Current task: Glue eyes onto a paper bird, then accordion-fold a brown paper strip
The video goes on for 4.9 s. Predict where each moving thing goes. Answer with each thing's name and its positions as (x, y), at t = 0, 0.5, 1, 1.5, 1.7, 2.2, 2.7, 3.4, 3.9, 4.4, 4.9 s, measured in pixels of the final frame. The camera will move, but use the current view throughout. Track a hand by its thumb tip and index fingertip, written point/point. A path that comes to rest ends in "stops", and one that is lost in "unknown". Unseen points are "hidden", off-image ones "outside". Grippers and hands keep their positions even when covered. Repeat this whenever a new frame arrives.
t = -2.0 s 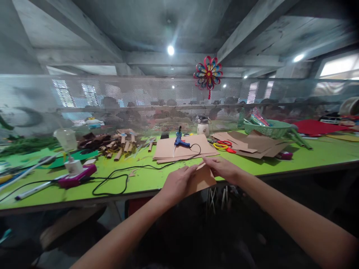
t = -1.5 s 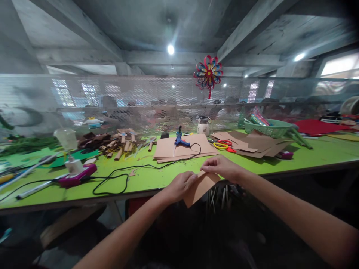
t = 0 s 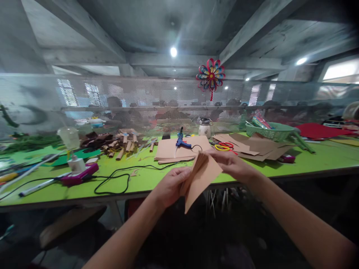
small folded brown paper: (201, 177) (202, 179) (203, 184) (194, 181) stops
left hand: (194, 171)/(199, 177) (199, 181)/(208, 188) (193, 173)/(193, 174) (185, 175)/(185, 178) (185, 175)/(185, 179) (191, 176)/(191, 177) (192, 176)/(189, 178) (192, 177)/(188, 179) (186, 176)/(187, 181) (186, 179)/(182, 184) (174, 175)/(182, 176)
right hand: (211, 165)/(200, 158) (204, 173)/(197, 172) (193, 181)/(198, 180) (196, 177)/(196, 177) (196, 177)/(195, 178) (195, 177)/(195, 178) (197, 177)/(196, 178) (199, 178)/(202, 179) (205, 180)/(204, 180) (209, 180)/(208, 182) (207, 181)/(208, 182)

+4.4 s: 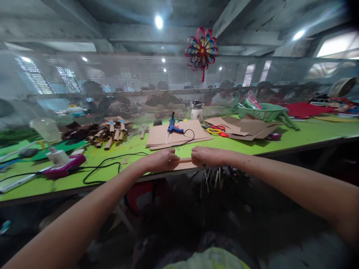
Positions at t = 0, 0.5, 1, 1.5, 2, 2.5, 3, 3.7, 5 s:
small folded brown paper: (185, 164) (185, 166) (186, 165) (184, 164) (186, 165) (187, 165) (187, 166) (187, 168) (200, 171)
left hand: (177, 163)/(174, 168) (165, 160)/(174, 161) (179, 161)/(178, 165) (178, 162)/(179, 165) (178, 162)/(177, 166) (179, 164)/(177, 168) (176, 168)/(176, 172) (186, 162)/(183, 163) (194, 186)/(198, 167)
right hand: (200, 162)/(199, 164) (198, 163)/(199, 164) (200, 163)/(199, 165) (194, 168)/(193, 164) (195, 160)/(196, 163) (196, 164)/(198, 165) (197, 164)/(198, 166) (198, 163)/(195, 164) (191, 170)/(191, 175)

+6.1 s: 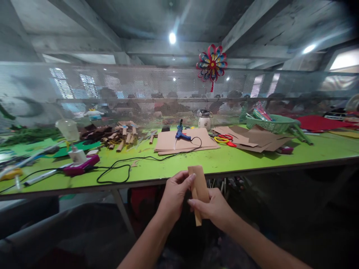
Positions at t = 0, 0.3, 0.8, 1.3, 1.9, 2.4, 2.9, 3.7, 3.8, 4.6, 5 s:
small folded brown paper: (199, 193) (196, 188) (200, 174) (198, 180) (198, 184) (199, 186) (194, 177) (199, 180) (198, 181) (197, 173) (191, 169)
left hand: (195, 176)/(195, 176) (186, 175)/(185, 178) (192, 178)/(191, 177) (195, 178)/(196, 185) (195, 181)/(194, 181) (195, 183)/(196, 180) (191, 184)/(193, 181) (199, 192)/(202, 189) (199, 193)/(201, 189) (188, 164)/(186, 167) (183, 164)/(182, 168)
right hand: (190, 201)/(193, 206) (194, 199)/(196, 202) (196, 180)/(195, 185) (191, 192)/(192, 194) (189, 195)/(190, 198) (188, 198)/(189, 201) (204, 187)/(202, 190) (199, 180)/(198, 187) (200, 181)/(198, 187) (200, 170)/(201, 173) (197, 165)/(196, 167)

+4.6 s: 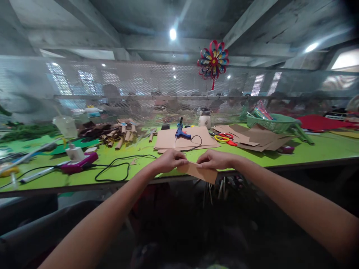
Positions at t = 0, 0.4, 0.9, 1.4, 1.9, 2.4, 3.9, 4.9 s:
small folded brown paper: (197, 172) (191, 167) stops
left hand: (189, 163)/(187, 166) (183, 162)/(182, 166) (186, 163)/(186, 164) (188, 164)/(189, 165) (187, 164)/(186, 166) (188, 163)/(187, 166) (182, 165)/(180, 170) (179, 166)/(179, 170)
right hand: (200, 168)/(201, 171) (198, 164)/(196, 166) (195, 163)/(194, 164) (196, 163)/(197, 166) (197, 164)/(200, 166) (197, 165)/(200, 165) (196, 165)/(198, 166) (206, 165)/(206, 168)

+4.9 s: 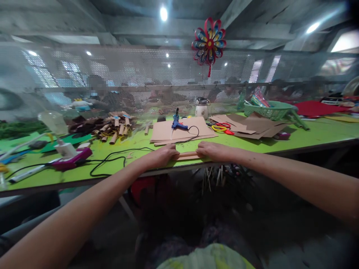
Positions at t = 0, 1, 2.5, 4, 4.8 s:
small folded brown paper: (187, 156) (188, 157) (195, 147) (191, 162) (196, 172)
left hand: (176, 157)/(176, 162) (180, 157)/(178, 158) (185, 156)/(184, 155) (190, 166)/(186, 166) (191, 174)/(191, 180)
right hand: (203, 155)/(202, 158) (197, 155)/(199, 156) (213, 131)/(202, 131) (193, 164)/(197, 165) (209, 165)/(208, 168)

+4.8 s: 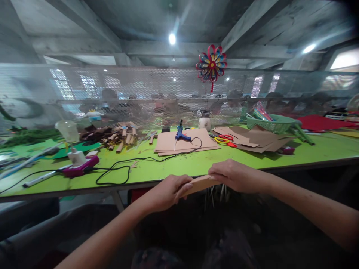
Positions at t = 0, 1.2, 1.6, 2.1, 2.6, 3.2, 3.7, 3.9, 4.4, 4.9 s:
small folded brown paper: (199, 185) (193, 172) (193, 171) (191, 172) (191, 170) stops
left hand: (194, 186)/(193, 193) (189, 171)/(189, 173) (188, 170)/(190, 170) (187, 168)/(189, 169) (188, 169)/(187, 169) (186, 168)/(188, 171) (187, 169)/(185, 170) (182, 169)/(184, 172) (180, 171)/(181, 174) (178, 171)/(179, 175)
right hand: (212, 178)/(211, 180) (203, 168)/(198, 170) (198, 167)/(198, 170) (193, 168)/(193, 169) (193, 168)/(193, 170) (197, 167)/(198, 169) (196, 168)/(199, 168) (203, 167)/(205, 169) (206, 167)/(206, 170) (207, 168)/(206, 171)

